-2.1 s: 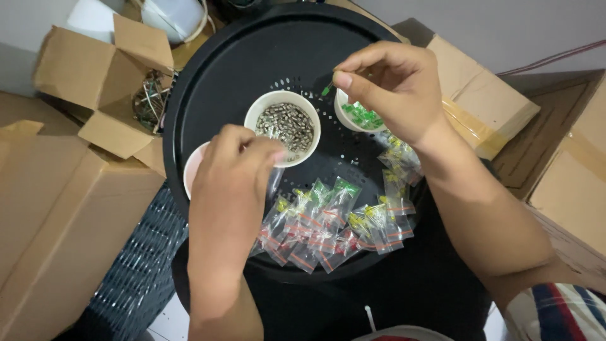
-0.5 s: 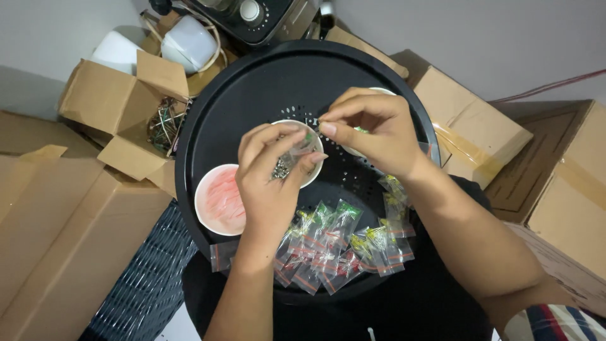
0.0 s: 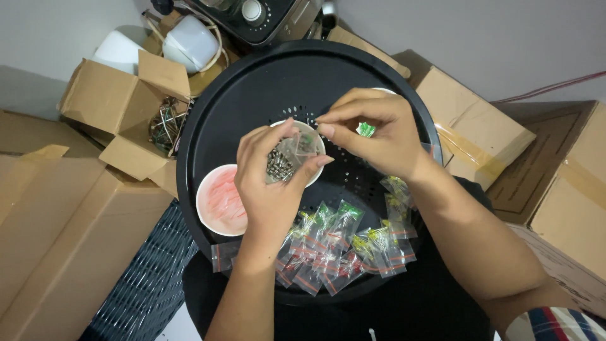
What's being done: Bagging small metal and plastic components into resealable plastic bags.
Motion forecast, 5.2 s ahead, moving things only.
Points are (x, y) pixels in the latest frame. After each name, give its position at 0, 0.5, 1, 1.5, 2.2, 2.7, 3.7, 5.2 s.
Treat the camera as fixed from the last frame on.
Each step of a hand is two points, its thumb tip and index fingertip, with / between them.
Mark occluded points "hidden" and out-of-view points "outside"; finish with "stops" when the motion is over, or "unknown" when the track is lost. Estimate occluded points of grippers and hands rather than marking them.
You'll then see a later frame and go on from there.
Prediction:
small clear zip bag: (301, 148) (295, 149) (306, 150) (299, 150) (304, 149) (304, 150) (295, 142) (284, 144)
green LED: hidden hidden hidden hidden (328, 128) (317, 138) hidden hidden
left hand: (329, 156)/(287, 121) (323, 156)/(279, 120) (330, 158)/(294, 126) (323, 155)/(287, 127) (333, 157)/(293, 121) (331, 159)/(296, 131) (317, 153)/(290, 132) (265, 142)/(264, 111)
right hand: (318, 131)/(321, 121) (349, 118)/(348, 111) (355, 142)/(356, 141) (353, 137)/(354, 135) (332, 114)/(340, 102) (317, 129)/(326, 116) (367, 140)/(361, 151) (355, 138)/(357, 135)

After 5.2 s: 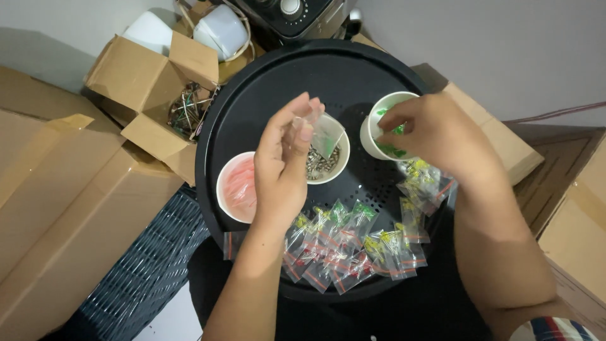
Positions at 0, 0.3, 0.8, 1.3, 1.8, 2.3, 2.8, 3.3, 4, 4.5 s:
small clear zip bag: (322, 134) (318, 133) (319, 130) (318, 125) (336, 139) (337, 140) (335, 136) (333, 151) (328, 149) (323, 141)
left hand: (306, 129)/(305, 100) (298, 126)/(296, 96) (311, 131)/(299, 101) (333, 148)/(299, 108) (354, 153)/(323, 118) (357, 155)/(324, 118) (345, 147)/(321, 116) (317, 136)/(304, 104) (309, 134)/(298, 103) (315, 134)/(298, 103)
right hand: (381, 138)/(383, 136) (382, 144)/(376, 138) (378, 144)/(377, 142) (406, 119)/(395, 109) (371, 123)/(373, 115) (374, 106)/(368, 118) (388, 143)/(376, 139) (385, 141)/(380, 147) (391, 127)/(381, 120) (377, 113)/(386, 105)

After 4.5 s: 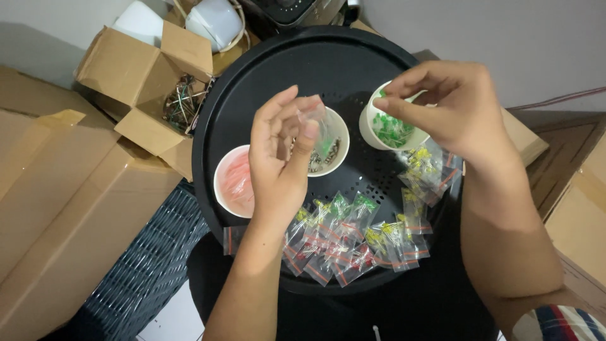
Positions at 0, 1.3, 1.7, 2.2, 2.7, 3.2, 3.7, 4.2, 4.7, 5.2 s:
small clear zip bag: (321, 133) (330, 134) (326, 130) (327, 130) (330, 130) (334, 131) (334, 133) (330, 127) (329, 136) (326, 124)
green LED: hidden hidden hidden hidden hidden (354, 114) (344, 123) hidden hidden hidden
left hand: (312, 126)/(294, 93) (352, 145)/(314, 97) (346, 139)/(302, 96) (347, 140)/(305, 99) (348, 141)/(308, 98) (352, 144)/(317, 99) (353, 146)/(319, 99) (345, 139)/(311, 99) (327, 130)/(310, 99) (343, 136)/(297, 92)
right hand: (377, 102)/(386, 94) (372, 103)/(370, 95) (388, 131)/(385, 124) (397, 127)/(378, 120) (383, 112)/(382, 101) (376, 114)/(385, 90) (363, 129)/(368, 101) (387, 122)/(387, 127) (384, 130)/(376, 137) (376, 132)/(380, 126)

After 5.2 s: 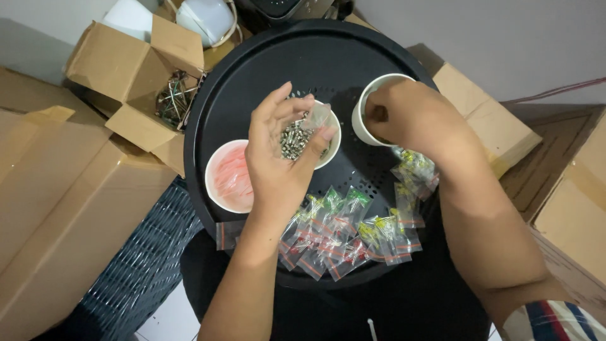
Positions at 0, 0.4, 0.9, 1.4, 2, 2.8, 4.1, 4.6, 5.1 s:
small clear zip bag: (317, 117) (323, 123) (325, 125) (327, 126) (322, 123) (330, 126) (329, 131) (328, 132) (322, 123)
green LED: hidden (367, 103) (339, 112) (336, 117) hidden hidden hidden hidden hidden
green LED: hidden hidden hidden hidden hidden hidden (354, 110) (342, 122) hidden
left hand: (334, 130)/(288, 86) (342, 138)/(301, 93) (344, 137)/(303, 93) (345, 138)/(302, 93) (341, 133)/(300, 95) (350, 135)/(312, 95) (352, 140)/(318, 95) (350, 141)/(316, 97) (340, 136)/(300, 93)
right hand: (370, 126)/(374, 121) (375, 85)/(379, 87) (351, 100)/(352, 95) (344, 109)/(343, 104) (375, 118)/(370, 115) (376, 122)/(369, 121) (350, 122)/(352, 105) (349, 129)/(351, 103) (378, 110)/(379, 107)

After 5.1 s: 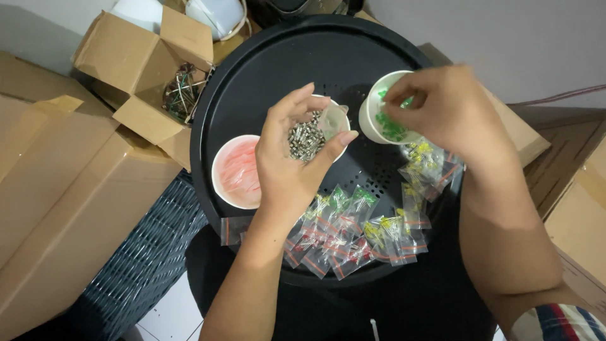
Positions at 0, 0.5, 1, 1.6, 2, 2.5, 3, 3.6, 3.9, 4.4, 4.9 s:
small clear zip bag: (332, 120) (333, 124) (334, 123) (336, 125) (339, 127) (340, 125) (339, 127) (338, 127) (336, 131) (339, 124) (342, 128)
green LED: hidden hidden hidden (362, 111) (348, 118) hidden hidden hidden hidden hidden hidden
left hand: (350, 135)/(311, 89) (352, 136)/(315, 93) (352, 135)/(316, 92) (356, 137)/(326, 92) (359, 140)/(328, 92) (359, 137)/(328, 93) (359, 140)/(325, 93) (355, 143)/(313, 94) (346, 141)/(312, 101) (338, 136)/(332, 118) (331, 129)/(333, 126)
right hand: (388, 110)/(389, 106) (390, 126)/(378, 132) (384, 116)/(378, 124) (375, 94)/(380, 81) (356, 116)/(358, 103) (409, 85)/(416, 75) (361, 107)/(368, 99) (368, 108)/(367, 98) (353, 134)/(344, 123) (353, 128)/(350, 117) (356, 120)/(353, 117)

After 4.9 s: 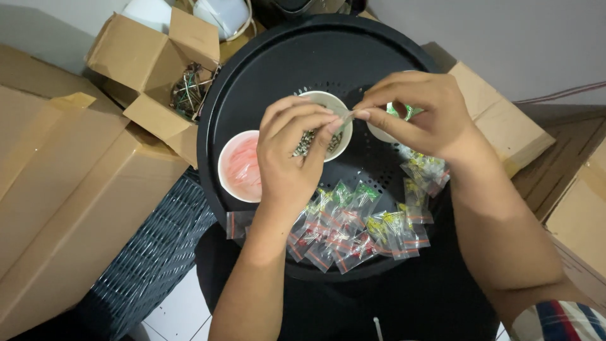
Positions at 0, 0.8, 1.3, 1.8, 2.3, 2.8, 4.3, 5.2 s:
small clear zip bag: (345, 121) (346, 123) (355, 119) (360, 142) (382, 192) (369, 212) hidden hidden
left hand: (334, 122)/(335, 120) (336, 121)/(340, 117) (343, 125)/(344, 111) (360, 151)/(354, 140) (380, 207)/(371, 190) (348, 188)/(349, 181) (251, 177)/(257, 175) (246, 184)/(242, 162)
right hand: (357, 114)/(355, 112) (353, 123)/(349, 120) (368, 125)/(367, 111) (374, 145)/(374, 136) (397, 198)/(391, 190) (387, 227)/(378, 217) (276, 170)/(273, 158) (266, 169)/(257, 155)

